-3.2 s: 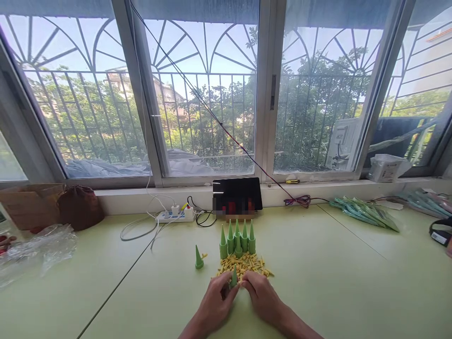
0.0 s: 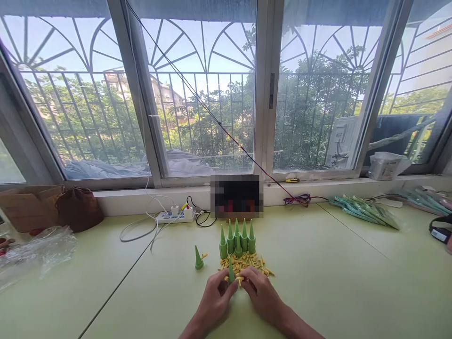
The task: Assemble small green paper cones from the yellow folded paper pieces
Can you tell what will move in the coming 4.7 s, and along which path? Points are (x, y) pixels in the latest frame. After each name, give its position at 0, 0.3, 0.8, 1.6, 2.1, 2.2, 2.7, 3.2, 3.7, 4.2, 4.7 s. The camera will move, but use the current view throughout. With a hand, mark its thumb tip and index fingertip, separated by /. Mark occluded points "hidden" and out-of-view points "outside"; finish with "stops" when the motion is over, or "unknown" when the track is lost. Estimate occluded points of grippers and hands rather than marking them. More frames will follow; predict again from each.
right hand: (242, 279)/(238, 283) (241, 279)/(240, 288) (242, 280)/(243, 291) (242, 283)/(245, 293) (240, 282)/(247, 297) (240, 282)/(248, 297) (241, 281)/(249, 297) (242, 281)/(249, 298) (242, 279)/(245, 294) (242, 281)/(242, 286) (243, 279)/(244, 288)

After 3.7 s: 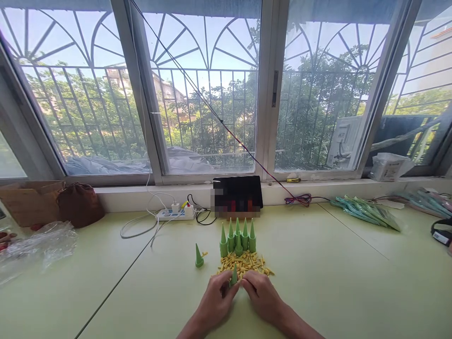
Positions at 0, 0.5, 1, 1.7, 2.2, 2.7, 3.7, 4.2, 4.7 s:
right hand: (242, 277)/(245, 292) (242, 279)/(241, 284) (242, 278)/(243, 286) (243, 278)/(245, 289) (243, 278)/(246, 290) (242, 278)/(245, 290) (243, 278)/(246, 293) (244, 276)/(246, 292) (243, 277)/(240, 280)

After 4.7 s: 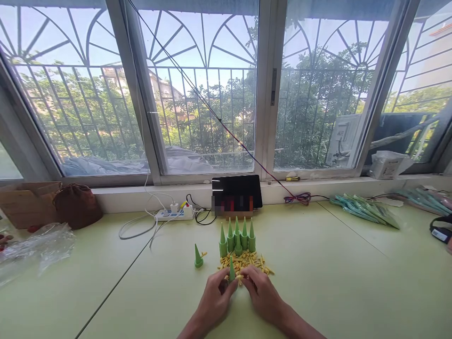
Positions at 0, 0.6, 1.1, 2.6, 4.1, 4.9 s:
green paper cone: (232, 272) (231, 272) (230, 271) (232, 274) (237, 282) (233, 274)
left hand: (239, 278)/(235, 287) (238, 278)/(234, 285) (238, 277)/(236, 284) (239, 280)/(236, 288) (239, 288)/(233, 298) (239, 280)/(234, 289)
right hand: (243, 277)/(239, 280) (243, 278)/(237, 280) (240, 283)/(237, 278) (241, 281)/(237, 283) (245, 278)/(248, 295) (243, 280)/(236, 274)

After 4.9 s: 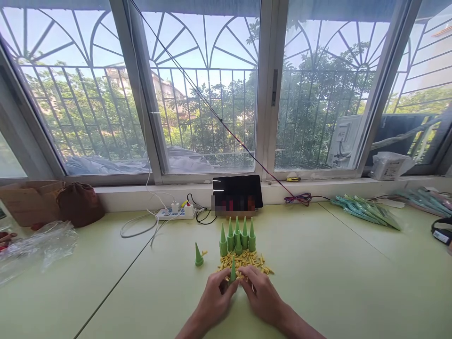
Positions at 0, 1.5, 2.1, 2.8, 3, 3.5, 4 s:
right hand: (243, 279)/(236, 273) (242, 277)/(239, 285) (241, 280)/(235, 279) (241, 283)/(233, 278) (241, 283)/(235, 279) (242, 285)/(236, 281) (242, 284)/(236, 282)

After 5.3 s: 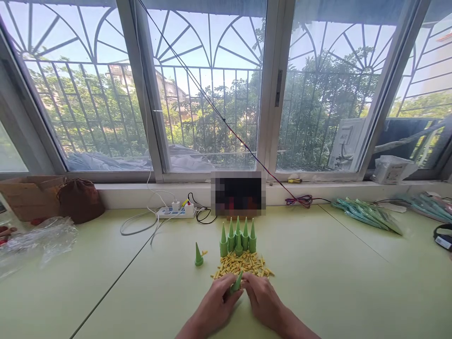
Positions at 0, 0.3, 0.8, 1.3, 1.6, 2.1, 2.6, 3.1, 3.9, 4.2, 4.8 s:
green paper cone: (237, 283) (239, 286) (233, 274) (235, 278) (235, 279) (237, 281) (236, 277) (232, 274) (234, 278) stops
left hand: (240, 289)/(236, 298) (242, 291)/(241, 298) (240, 277)/(239, 284) (242, 281)/(240, 288) (242, 285)/(238, 292) (242, 286)/(231, 297) (243, 282)/(238, 291) (240, 275)/(238, 286) (241, 283)/(237, 294) (241, 284)/(236, 293) (242, 286)/(236, 297)
right hand: (245, 281)/(240, 287) (246, 278)/(241, 283) (243, 281)/(237, 276) (242, 282)/(236, 280) (243, 284)/(240, 290) (244, 284)/(246, 297) (245, 279)/(245, 292) (243, 280)/(240, 284) (241, 283)/(244, 294) stops

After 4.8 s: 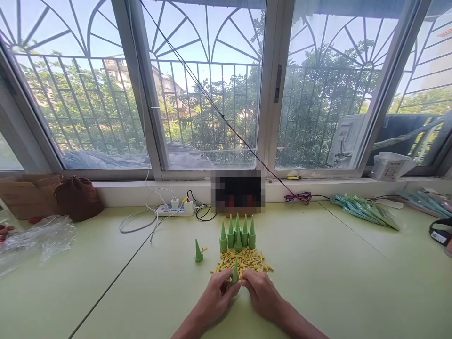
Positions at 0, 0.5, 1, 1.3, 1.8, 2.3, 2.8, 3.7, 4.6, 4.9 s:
left hand: (242, 281)/(235, 292) (240, 281)/(236, 290) (240, 274)/(236, 284) (241, 276)/(237, 285) (240, 278)/(237, 288) (240, 280)/(233, 292) (242, 280)/(234, 292) (238, 266)/(233, 280) (239, 271)/(234, 286) (240, 271)/(235, 285)
right hand: (244, 278)/(246, 291) (244, 274)/(246, 290) (242, 275)/(240, 279) (242, 275)/(241, 282) (242, 278)/(243, 286) (243, 279)/(245, 289) (244, 277)/(248, 291) (243, 277)/(237, 274) (244, 278)/(248, 292) (245, 277)/(248, 292)

